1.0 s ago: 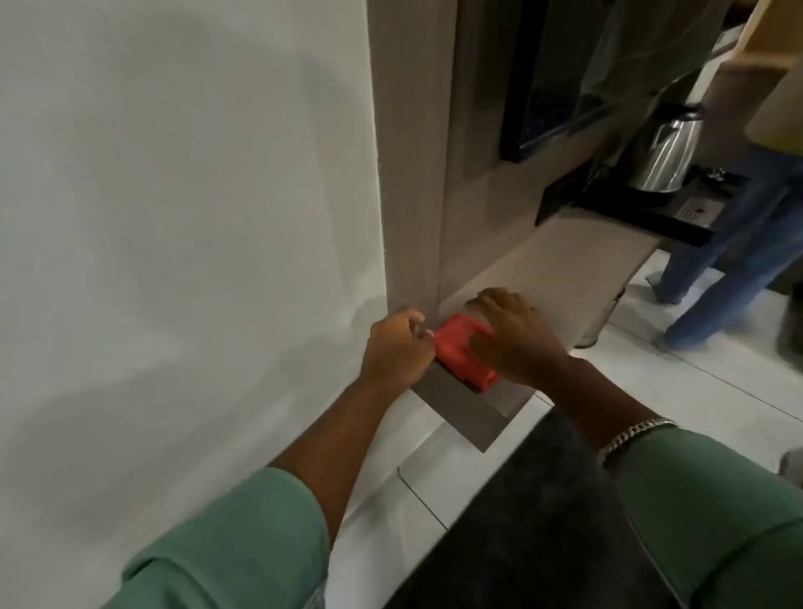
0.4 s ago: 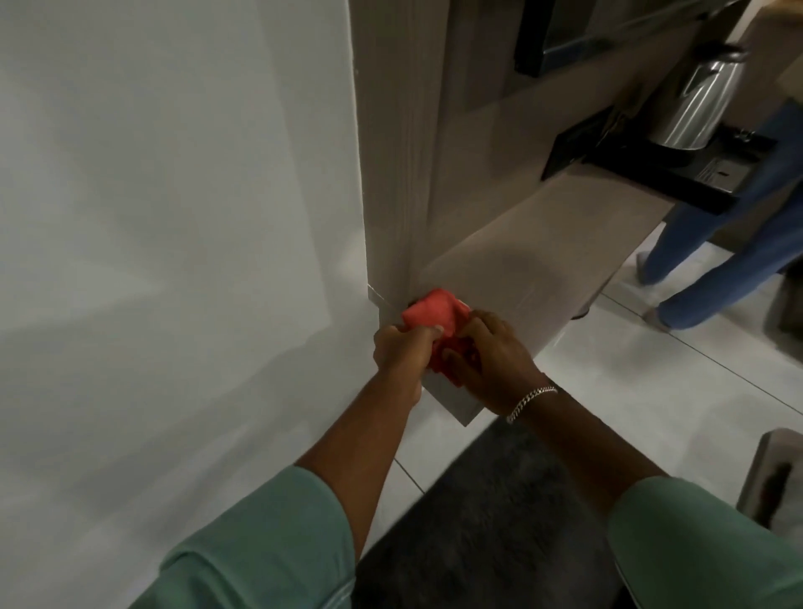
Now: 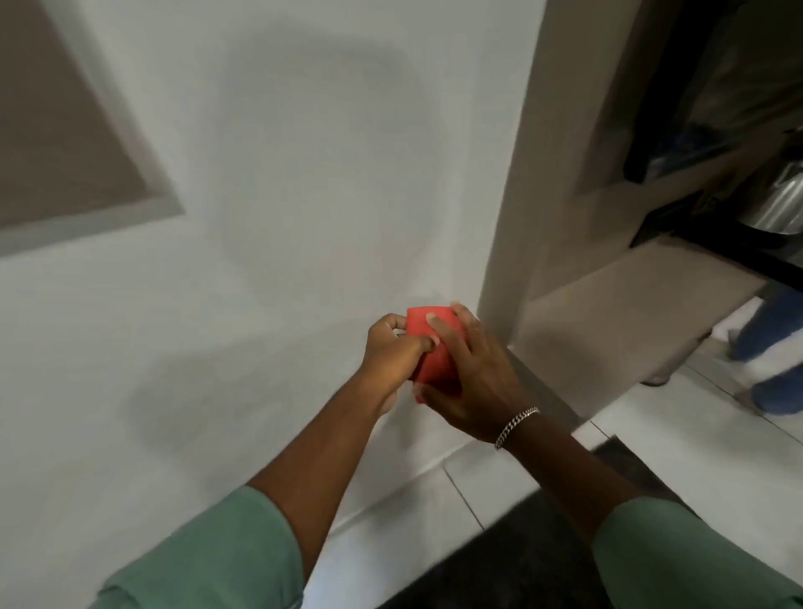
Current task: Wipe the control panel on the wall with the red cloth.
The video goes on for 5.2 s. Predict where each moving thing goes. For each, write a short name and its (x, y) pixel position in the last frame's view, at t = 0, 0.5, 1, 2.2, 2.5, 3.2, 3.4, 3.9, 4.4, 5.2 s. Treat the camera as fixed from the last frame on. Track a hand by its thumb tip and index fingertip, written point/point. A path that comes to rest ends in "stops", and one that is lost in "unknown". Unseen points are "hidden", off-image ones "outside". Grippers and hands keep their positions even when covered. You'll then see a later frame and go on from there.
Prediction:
red cloth: (434, 342) outside outside outside outside outside outside outside outside outside
left hand: (432, 339)/(423, 326) outside unknown
right hand: (414, 388)/(433, 317) outside outside outside outside outside outside outside outside unknown

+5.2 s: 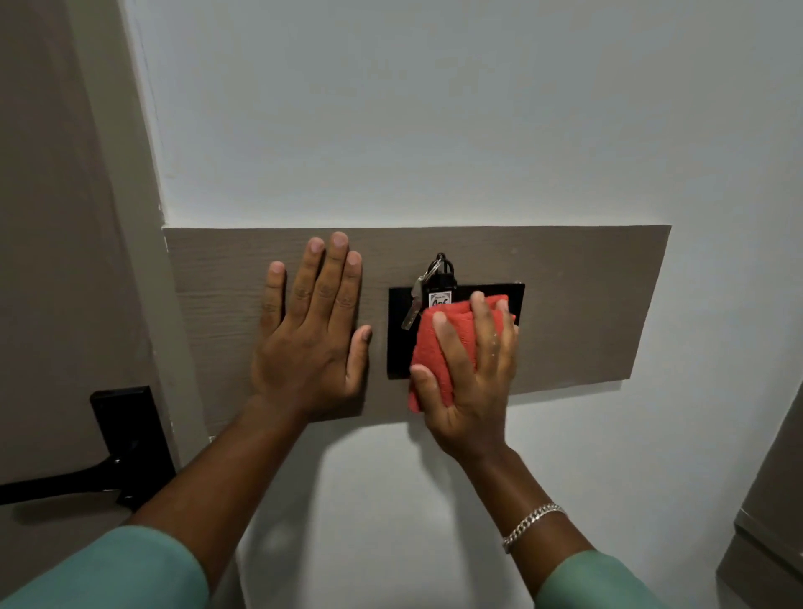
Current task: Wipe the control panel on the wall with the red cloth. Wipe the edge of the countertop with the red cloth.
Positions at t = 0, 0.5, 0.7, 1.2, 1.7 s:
red cloth: (457, 350) (451, 336) (485, 338) (590, 385) outside
left hand: (362, 319)/(345, 248) (364, 321)/(345, 248) (363, 324)/(344, 248) (618, 398)/(590, 369) outside
right hand: (416, 357)/(439, 306) (412, 367)/(432, 311) (453, 372)/(466, 317) (573, 420)/(612, 332) outside

